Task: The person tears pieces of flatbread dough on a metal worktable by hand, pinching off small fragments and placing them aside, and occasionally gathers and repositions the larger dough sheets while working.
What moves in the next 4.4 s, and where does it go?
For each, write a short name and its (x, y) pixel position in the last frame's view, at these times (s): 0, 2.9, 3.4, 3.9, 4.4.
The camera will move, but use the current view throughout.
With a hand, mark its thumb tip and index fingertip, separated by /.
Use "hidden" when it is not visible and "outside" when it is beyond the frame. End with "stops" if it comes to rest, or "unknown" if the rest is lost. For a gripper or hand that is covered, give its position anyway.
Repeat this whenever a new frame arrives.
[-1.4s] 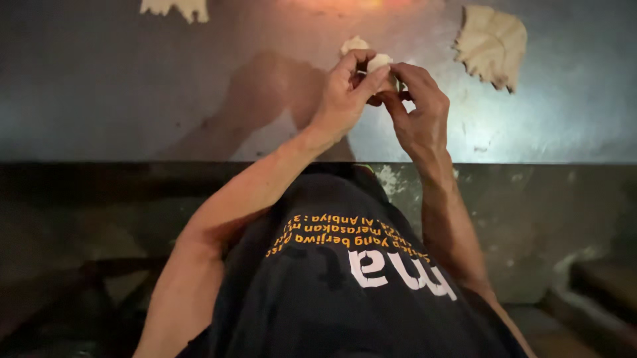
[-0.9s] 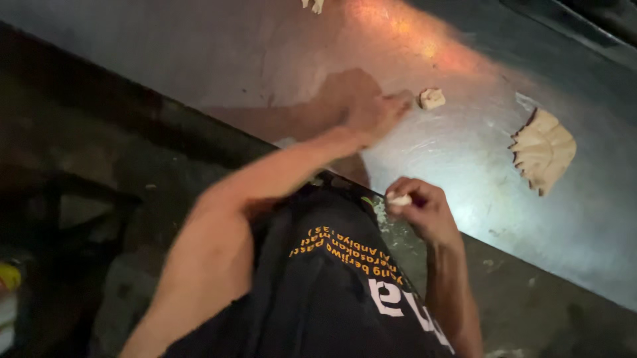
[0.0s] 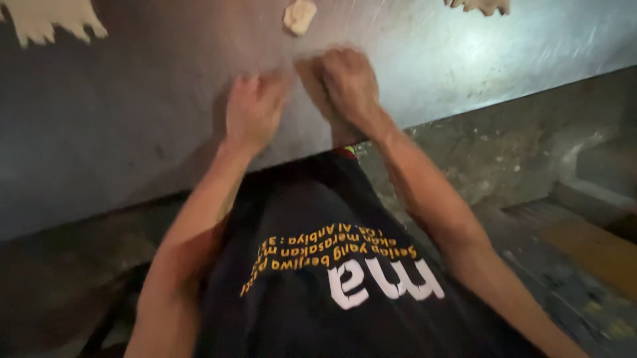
scored dough sheet: (480, 5) outside outside outside outside
dough portion: hidden hidden (454, 65) (392, 24) (279, 27)
right hand: (326, 65)/(326, 61) (398, 10)/(414, 5) (453, 56)/(468, 52) (413, 39)/outside (292, 49)/(291, 26)

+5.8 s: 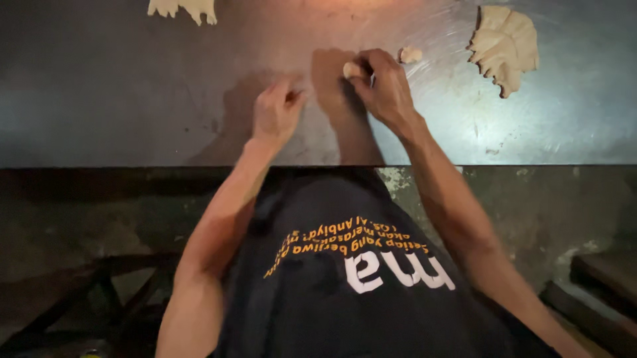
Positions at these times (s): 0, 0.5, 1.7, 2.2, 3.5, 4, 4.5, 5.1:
scored dough sheet: (505, 46) (505, 46) (505, 46) (505, 46) (505, 46) (505, 46) (485, 46) (485, 35)
small dough lump: (353, 71) (374, 116) (331, 69) stops
small dough lump: (410, 56) (410, 56) (410, 56) (410, 56) (410, 56) (410, 56) (410, 56) (375, 43)
left hand: (311, 95)/(306, 78) (386, 71)/(375, 68) (281, 109)/(284, 93) (261, 75)/(259, 57) (265, 105)/(245, 79) (270, 96)/(257, 77) (438, 56)/(446, 29) (380, 33)/(374, 14)
right hand: (352, 73)/(356, 55) (366, 129)/(362, 120) (413, 105)/(417, 102) (414, 81)/(420, 81) unknown

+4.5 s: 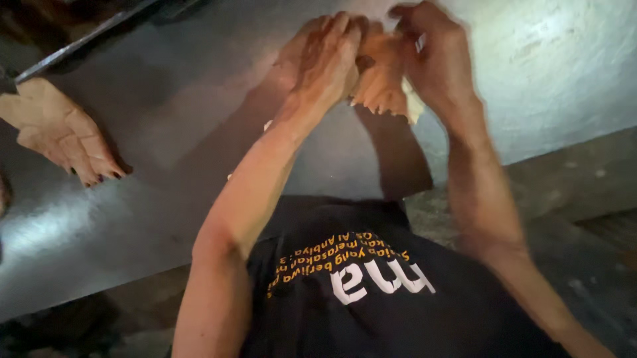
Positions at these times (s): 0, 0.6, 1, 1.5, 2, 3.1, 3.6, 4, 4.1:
scored dough sheet: (383, 72) (379, 52) (414, 31) stops
small dough lump: (269, 125) (263, 110) (261, 102) (296, 78) stops
dough portion: hidden (268, 108) (212, 128) (218, 138) (237, 134) hidden hidden hidden hidden
left hand: (368, 59)/(364, 27) (263, 113)/(252, 93) (196, 130)/(193, 119) (191, 131)/(197, 124) (208, 119)/(211, 110) (267, 137)/(262, 129) (273, 144)/(268, 135) (265, 137)/(258, 130) (264, 143)/(258, 135)

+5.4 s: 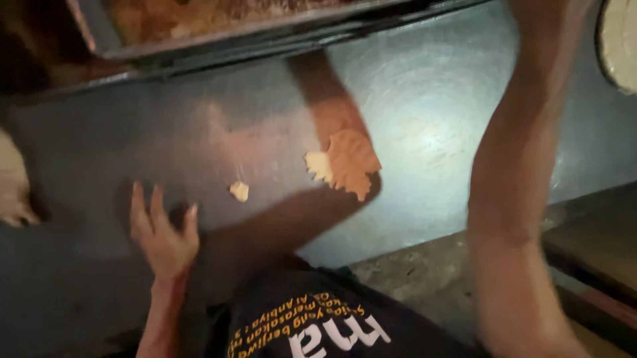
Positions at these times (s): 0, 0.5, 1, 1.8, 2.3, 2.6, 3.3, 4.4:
scored dough sheet: (345, 163) (345, 163) (345, 163) hidden hidden hidden (356, 154) (356, 154)
dough portion: hidden hidden hidden hidden (335, 298) (281, 238) (242, 231) hidden
left hand: (198, 204)/(163, 182) (195, 226)/(170, 207) (197, 224)/(172, 205) (210, 224)/(192, 204) (238, 245)/(230, 227) (269, 255)/(266, 233) (232, 214)/(231, 216) (235, 204)/(232, 202)

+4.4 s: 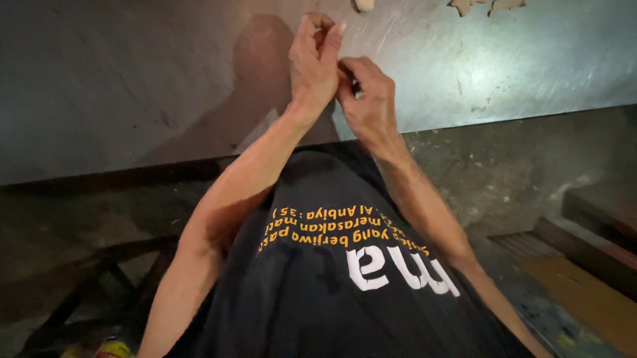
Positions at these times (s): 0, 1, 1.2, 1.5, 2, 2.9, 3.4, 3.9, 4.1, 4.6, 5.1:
scored dough sheet: (488, 5) (488, 5) (488, 5) (488, 5) (488, 5) (488, 5) (488, 5) (488, 5) outside outside outside
dough portion: hidden hidden hidden hidden hidden hidden hidden hidden hidden (492, 28) (415, 16)
left hand: (334, 24)/(327, 26) (301, 74)/(302, 67) (287, 79)/(288, 69) (301, 82)/(301, 72) (287, 88)/(290, 71) (317, 2)/outside (293, 40)/(268, 2) outside outside (497, 13)/(487, 11) outside
right hand: (339, 82)/(338, 65) (385, 63)/(382, 59) (403, 61)/(404, 58) (385, 60)/(385, 53) (396, 76)/(400, 66) unknown

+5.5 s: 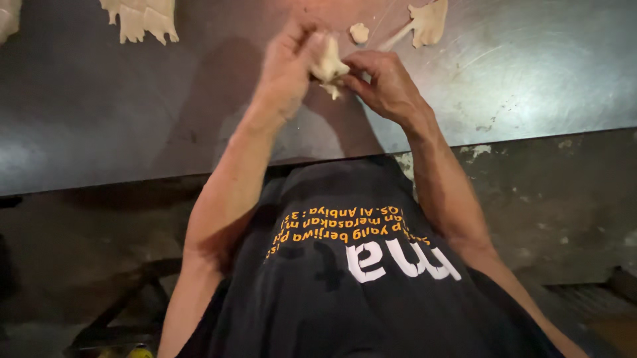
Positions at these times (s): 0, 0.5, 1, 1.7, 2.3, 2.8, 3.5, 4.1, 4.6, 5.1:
dough portion: (328, 62) (342, 80) (361, 67) (309, 50) (356, 28) (368, 47) (383, 59) (395, 69) hidden hidden
left hand: (305, 25)/(311, 19) (344, 87)/(340, 51) (360, 66)/(354, 54) (312, 27)/(309, 39) (344, 13)/(355, 22) (363, 6)/(371, 17) (354, 16)/(353, 21) (324, 73)/(315, 63) (315, 98)/(314, 83) (323, 95)/(321, 79)
right hand: (343, 86)/(340, 64) (359, 93)/(339, 68) (383, 66)/(383, 58) (468, 40)/(476, 36) (363, 64)/(358, 35) (377, 62)/(368, 36) (359, 69)/(357, 48) (406, 81)/(399, 69) (442, 22)/(454, 25) (437, 69)/(436, 65)

